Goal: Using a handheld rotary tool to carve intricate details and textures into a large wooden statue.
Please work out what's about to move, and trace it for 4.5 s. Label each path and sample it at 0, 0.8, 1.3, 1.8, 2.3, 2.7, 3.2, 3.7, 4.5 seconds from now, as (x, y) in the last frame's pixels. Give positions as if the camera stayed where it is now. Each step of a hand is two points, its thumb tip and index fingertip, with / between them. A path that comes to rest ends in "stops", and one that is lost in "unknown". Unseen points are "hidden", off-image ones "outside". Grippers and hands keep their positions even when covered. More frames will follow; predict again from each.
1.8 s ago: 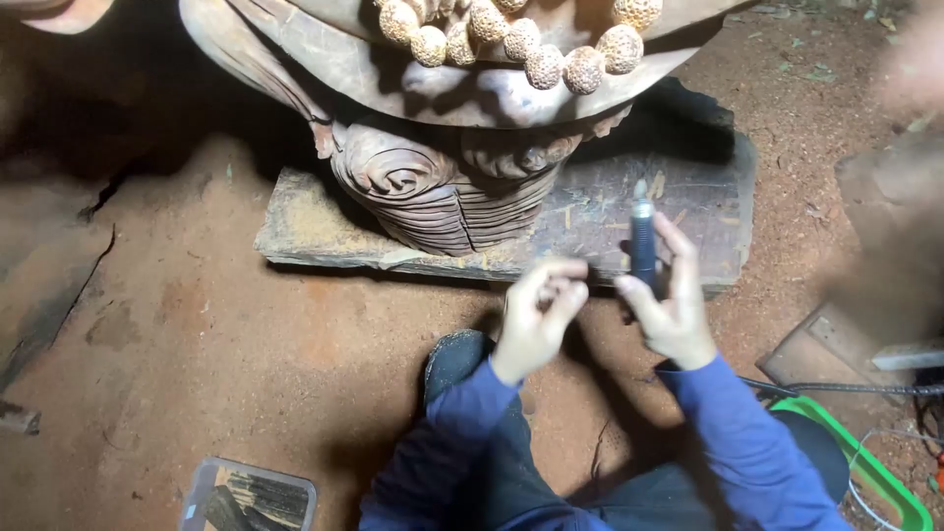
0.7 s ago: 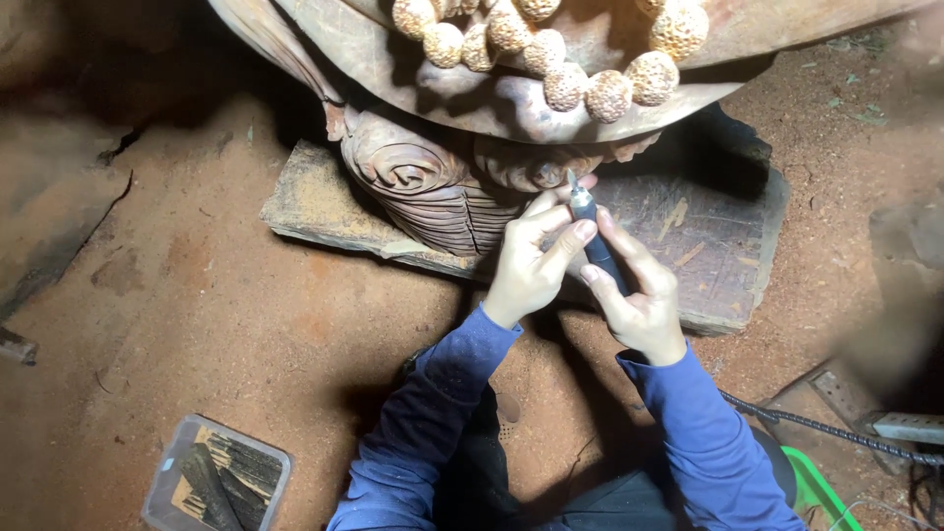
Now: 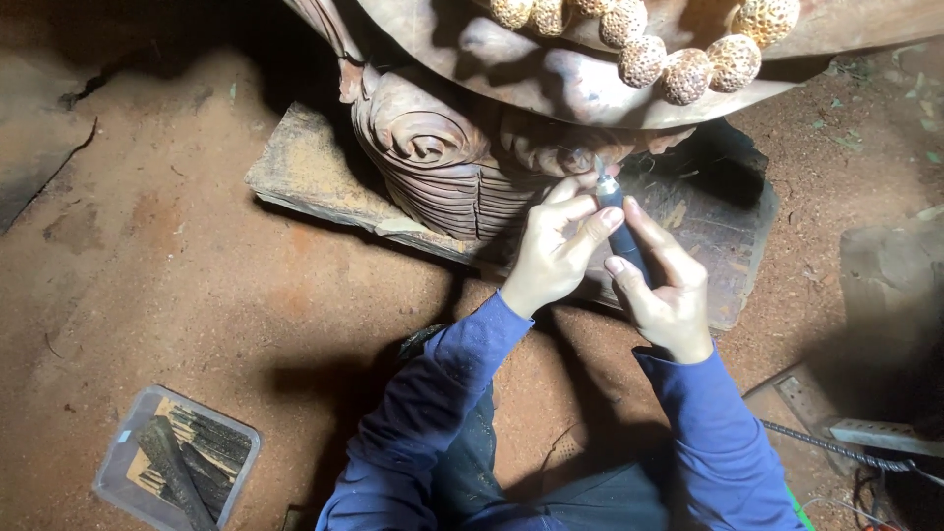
black handheld rotary tool: (624, 240) (607, 243) (608, 242) (610, 241) (645, 250) (639, 238) (633, 232) (629, 250) (616, 243)
left hand: (617, 212)/(629, 208) (603, 214)/(617, 207) (605, 214)/(617, 209) (609, 213)/(619, 214) (633, 225)/(642, 216) (617, 200)/(629, 215) (616, 198)/(629, 210) (623, 217)/(631, 229) (615, 193)/(624, 219)
right hand: (612, 259)/(628, 208) (595, 261)/(614, 213) (597, 261)/(617, 211) (601, 260)/(620, 211) (642, 287)/(669, 210) (634, 274)/(638, 201) (627, 269)/(637, 200) (628, 286)/(637, 218) (610, 275)/(624, 214)

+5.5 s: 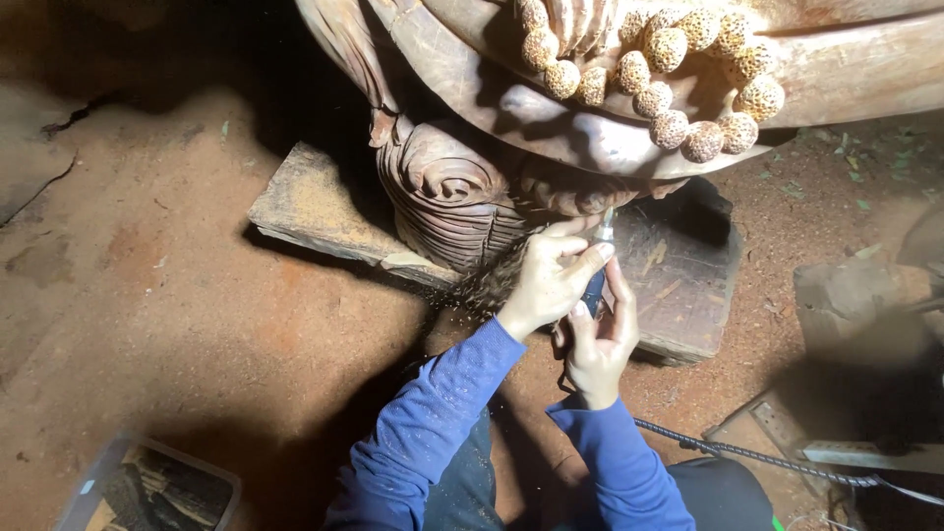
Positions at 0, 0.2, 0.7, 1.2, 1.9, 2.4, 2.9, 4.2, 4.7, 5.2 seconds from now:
black handheld rotary tool: (596, 279) (579, 285) (584, 300) (610, 275) (596, 301) (616, 275) (624, 269) (644, 272) stops
left hand: (613, 246)/(603, 263) (596, 255)/(586, 272) (597, 267)/(601, 278) (624, 237)/(626, 251) (583, 271)/(591, 269) (579, 238)/(599, 220) (588, 236)/(599, 233) (602, 236)/(612, 234) (606, 235)/(612, 235) (612, 235)/(615, 243)
right hand: (575, 306)/(608, 264) (562, 310)/(595, 268) (581, 319)/(615, 275) (602, 294)/(632, 250) (595, 332)/(598, 273) (620, 306)/(593, 239) (629, 303)/(597, 235) (652, 309)/(620, 235) (647, 308)/(623, 235) (653, 308)/(631, 234)

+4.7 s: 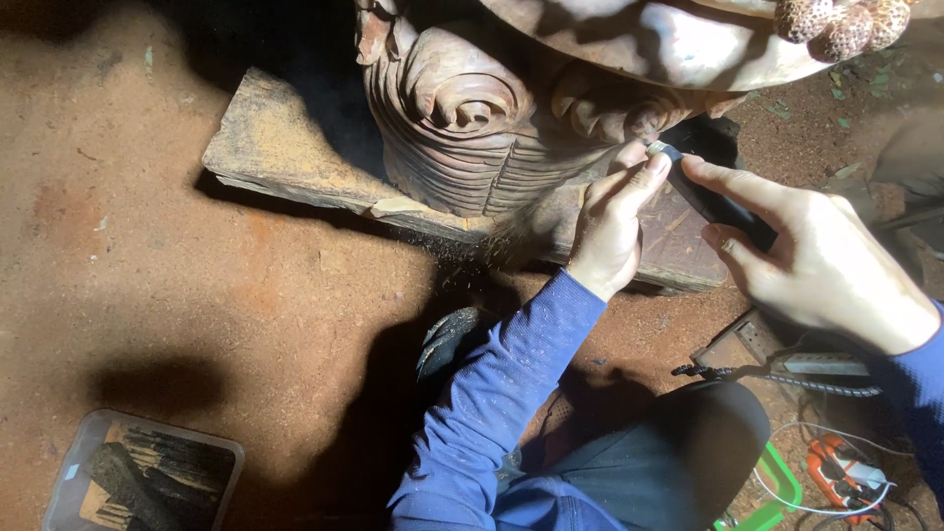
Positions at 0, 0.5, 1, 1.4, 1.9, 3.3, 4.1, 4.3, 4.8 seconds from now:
black handheld rotary tool: (712, 202) (721, 202) (726, 197) (731, 196) (733, 195) (664, 219) (668, 213) (667, 213) (659, 216)
left hand: (660, 160)/(666, 160) (671, 159)/(673, 169) (676, 157)/(679, 166) (682, 156)/(689, 156) (685, 155)/(681, 137) (662, 184)/(671, 169) (666, 174)/(672, 163) (665, 175)/(669, 164) (658, 174)/(664, 166)
right hand: (718, 242)/(689, 158) (726, 242)/(700, 156) (739, 243)/(708, 156) (743, 243)/(712, 158) (747, 244)/(720, 159) (646, 234)/(670, 192) (652, 229)/(677, 186) (653, 228)/(678, 186) (644, 230)/(670, 187)

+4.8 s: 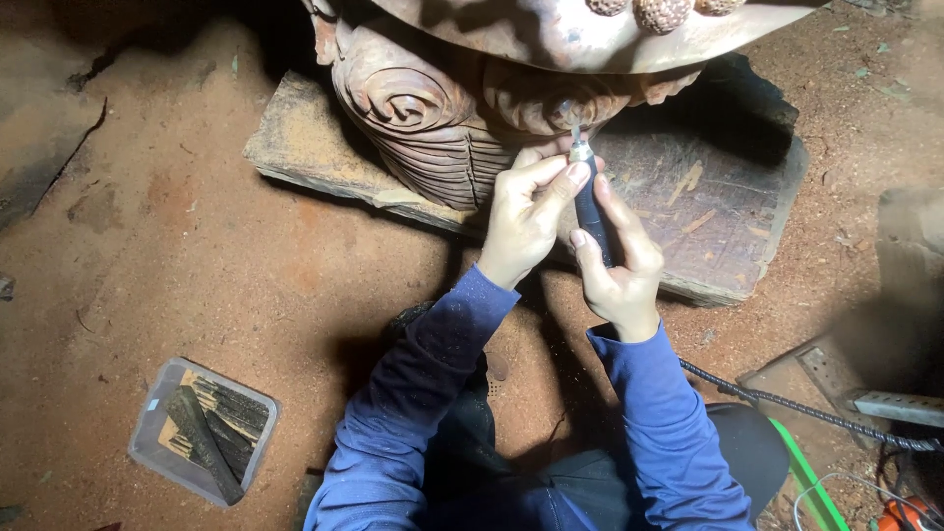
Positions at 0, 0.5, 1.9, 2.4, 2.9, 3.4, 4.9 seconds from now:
black handheld rotary tool: (590, 214) (583, 214) (598, 232) (598, 221) (581, 219) (580, 220) (527, 215)
left hand: (580, 168)/(596, 159) (577, 170)/(591, 160) (591, 194)/(598, 186) (591, 179)/(599, 178) (578, 171)/(587, 175) (576, 176)/(588, 183) (520, 166)/(533, 173)
right hand: (581, 229)/(604, 183) (572, 229)/(598, 184) (590, 254)/(619, 202) (591, 245)/(615, 188) (576, 242)/(598, 185) (572, 244)/(594, 188) (528, 237)/(531, 182)

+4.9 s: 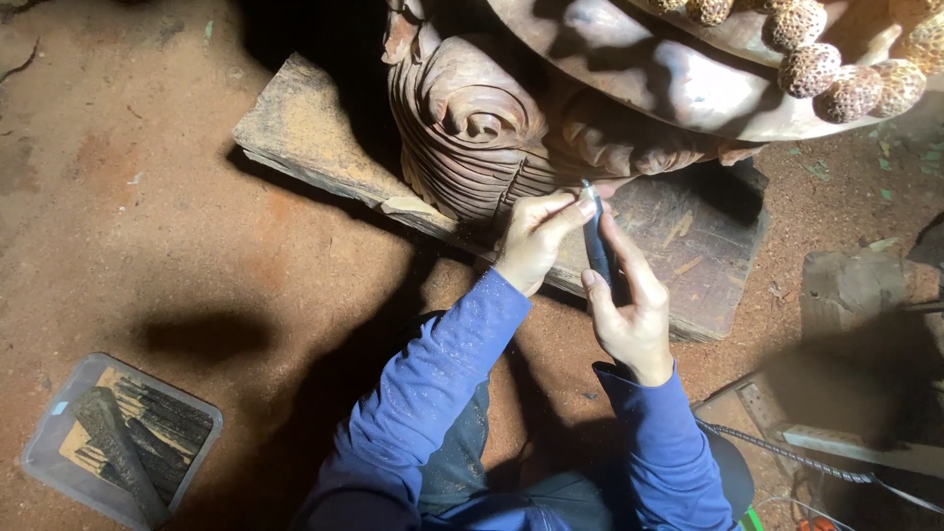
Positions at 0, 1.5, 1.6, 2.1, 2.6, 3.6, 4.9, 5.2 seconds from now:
black handheld rotary tool: (597, 248) (603, 247) (596, 246) (611, 251) (554, 235) (550, 233) (568, 242) (572, 240)
left hand: (603, 201)/(612, 209) (610, 204)/(614, 214) (606, 197)/(610, 214) (618, 208)/(622, 212) (555, 185)/(568, 197) (559, 179)/(567, 196) (582, 194)/(593, 209) (578, 187)/(591, 209)
right hand: (589, 268)/(607, 217) (596, 268)/(619, 216) (589, 268)/(610, 214) (603, 278)/(631, 229) (547, 259)/(569, 205) (543, 250)/(571, 198) (557, 261)/(583, 212) (566, 260)/(594, 213)

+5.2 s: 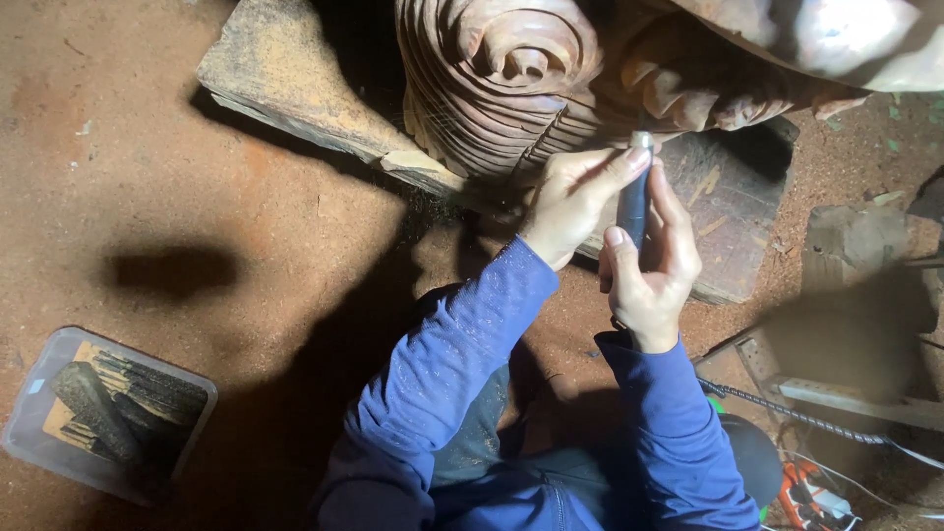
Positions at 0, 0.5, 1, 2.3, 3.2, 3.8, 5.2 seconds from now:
black handheld rotary tool: (633, 207) (652, 214) (648, 213) (660, 212) (656, 212) (652, 196) (705, 220)
left hand: (650, 143)/(659, 170) (678, 161)/(683, 182) (671, 155)/(681, 179) (686, 158)/(690, 182) (633, 151)/(651, 152) (630, 128)/(640, 129) (674, 161)/(693, 145)
right hand: (621, 229)/(661, 174) (633, 232)/(674, 175) (637, 233)/(681, 179) (650, 225)/(691, 172) (640, 247)/(646, 163) (636, 228)/(633, 139) (696, 260)/(705, 169)

